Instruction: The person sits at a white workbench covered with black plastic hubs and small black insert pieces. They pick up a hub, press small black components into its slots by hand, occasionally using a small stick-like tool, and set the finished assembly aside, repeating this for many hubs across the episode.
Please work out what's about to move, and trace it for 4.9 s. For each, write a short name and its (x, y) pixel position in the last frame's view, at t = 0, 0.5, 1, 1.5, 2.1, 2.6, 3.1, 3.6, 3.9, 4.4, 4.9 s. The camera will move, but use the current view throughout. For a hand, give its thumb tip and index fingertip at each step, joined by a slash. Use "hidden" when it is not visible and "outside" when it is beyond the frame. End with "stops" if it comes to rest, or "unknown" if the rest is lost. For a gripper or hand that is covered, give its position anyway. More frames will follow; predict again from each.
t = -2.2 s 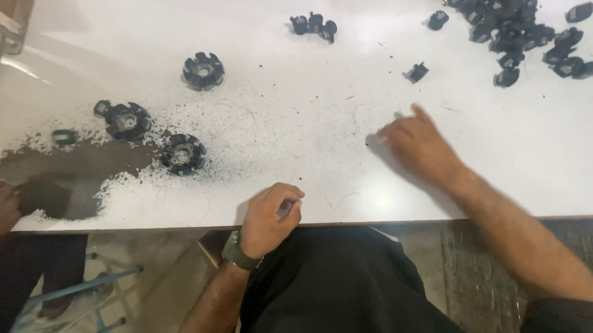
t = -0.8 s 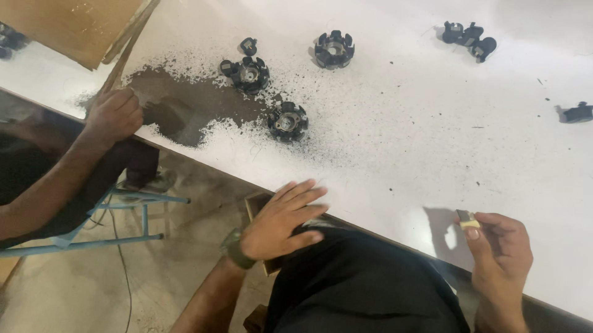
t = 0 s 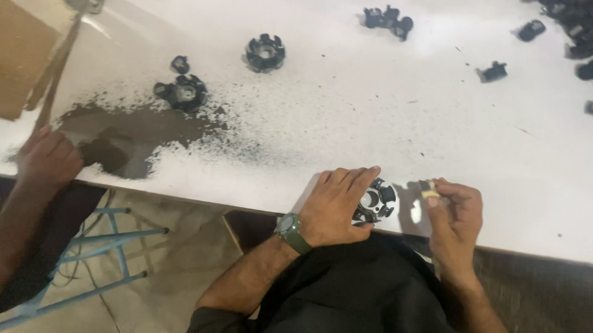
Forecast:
black plastic hub with metal centre: (372, 200) (400, 203) (376, 199) (381, 202) (381, 200) (384, 198) (383, 197) (377, 203) (377, 203) (383, 207) (383, 207)
small blade tool with pale handle: (429, 191) (420, 209) (407, 196) (407, 211) (402, 211) (403, 211) (402, 218) (408, 207) (410, 207) (404, 215) (398, 215)
left hand: (366, 227)/(374, 167) (401, 221)/(417, 208) (374, 187)/(371, 172) (382, 205)/(383, 193) (381, 206)/(382, 198) (381, 200)/(378, 196) (377, 201)/(375, 196) (377, 200)/(381, 182) (374, 195)/(376, 187) (380, 195)/(382, 186) (369, 205)/(372, 197)
right hand: (432, 200)/(441, 189) (414, 210)/(424, 197) (406, 200)/(413, 191) (401, 212)/(409, 202) (395, 210)/(402, 200) (398, 211)/(405, 202) (393, 212)/(397, 203) (403, 204)/(409, 200) (402, 206)/(409, 200) (396, 213)/(404, 206) (391, 214)/(396, 207)

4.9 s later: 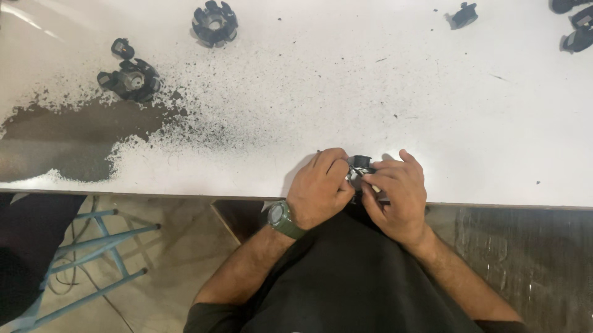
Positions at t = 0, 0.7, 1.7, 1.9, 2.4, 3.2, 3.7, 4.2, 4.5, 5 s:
black plastic hub with metal centre: (358, 177) (379, 165) (469, 112) stops
black plastic hub with metal centre: (215, 23) (215, 23) (314, 113) (350, 173) (354, 180) (352, 180) (351, 177) (354, 173) stops
small blade tool with pale handle: (371, 184) (392, 170) (410, 155) (415, 154) (387, 175) (379, 191) (375, 188) (375, 189) (372, 188) (368, 186)
left hand: (341, 178)/(343, 169) (317, 188)/(318, 182) (316, 144)/(303, 73) (341, 203)/(360, 137) (363, 181)/(355, 172) (354, 182)/(352, 174) (355, 186)/(352, 179) (349, 179)/(348, 175) stops
right hand: (364, 184)/(368, 176) (383, 166)/(386, 160) (408, 160)/(414, 154) (415, 159)/(425, 152) (381, 176)/(389, 166) (373, 189)/(381, 180) (371, 186)/(373, 178) (369, 188)/(374, 179) (367, 187)/(369, 179) (365, 186)/(363, 180)

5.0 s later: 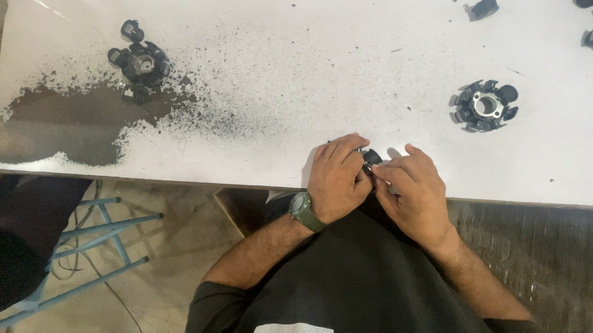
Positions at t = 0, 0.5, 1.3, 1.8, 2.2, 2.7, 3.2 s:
small blade tool with pale handle: (381, 177) (392, 170) (397, 170) (393, 176) (392, 172) (393, 171) (389, 183)
left hand: (358, 170)/(360, 165) (357, 166)/(358, 147) (355, 162)/(358, 153) (358, 163)/(361, 152) (364, 174)/(366, 167) (359, 172)/(361, 165) (360, 161)/(359, 154)
right hand: (378, 176)/(377, 170) (385, 168)/(393, 160) (388, 169)/(393, 160) (383, 175)/(391, 166) (381, 173)/(389, 161) (381, 171)/(389, 161) (378, 182)/(387, 173)

